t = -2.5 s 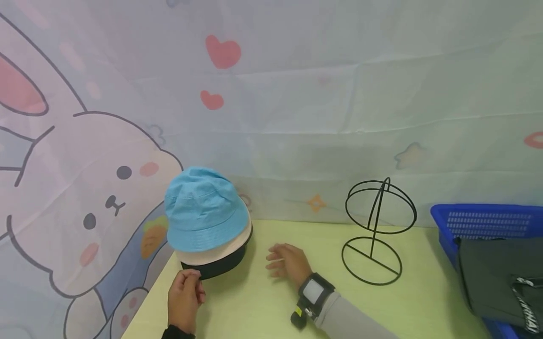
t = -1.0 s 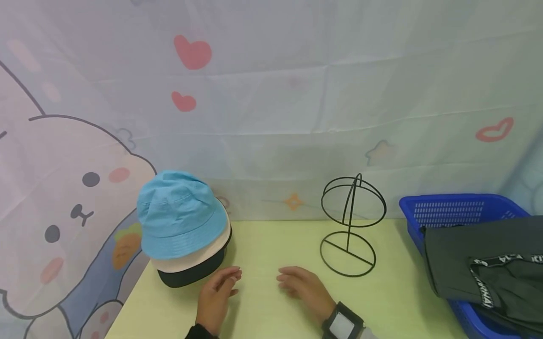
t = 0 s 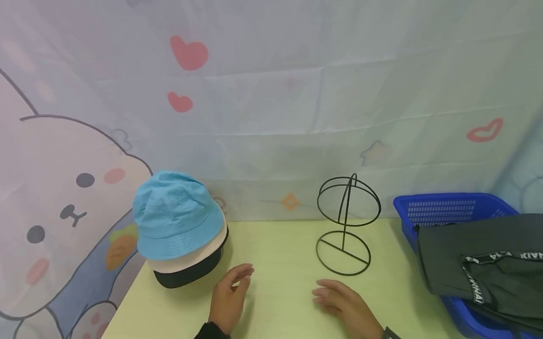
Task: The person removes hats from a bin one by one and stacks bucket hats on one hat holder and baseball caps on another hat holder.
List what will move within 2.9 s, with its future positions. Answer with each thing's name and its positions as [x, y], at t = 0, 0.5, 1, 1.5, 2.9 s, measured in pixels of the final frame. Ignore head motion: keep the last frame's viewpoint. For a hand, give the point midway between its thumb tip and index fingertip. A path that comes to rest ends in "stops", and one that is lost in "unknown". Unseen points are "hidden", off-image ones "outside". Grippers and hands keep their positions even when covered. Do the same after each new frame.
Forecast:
right hand: [324, 275] [340, 279] [356, 280] [381, 274] [415, 263]

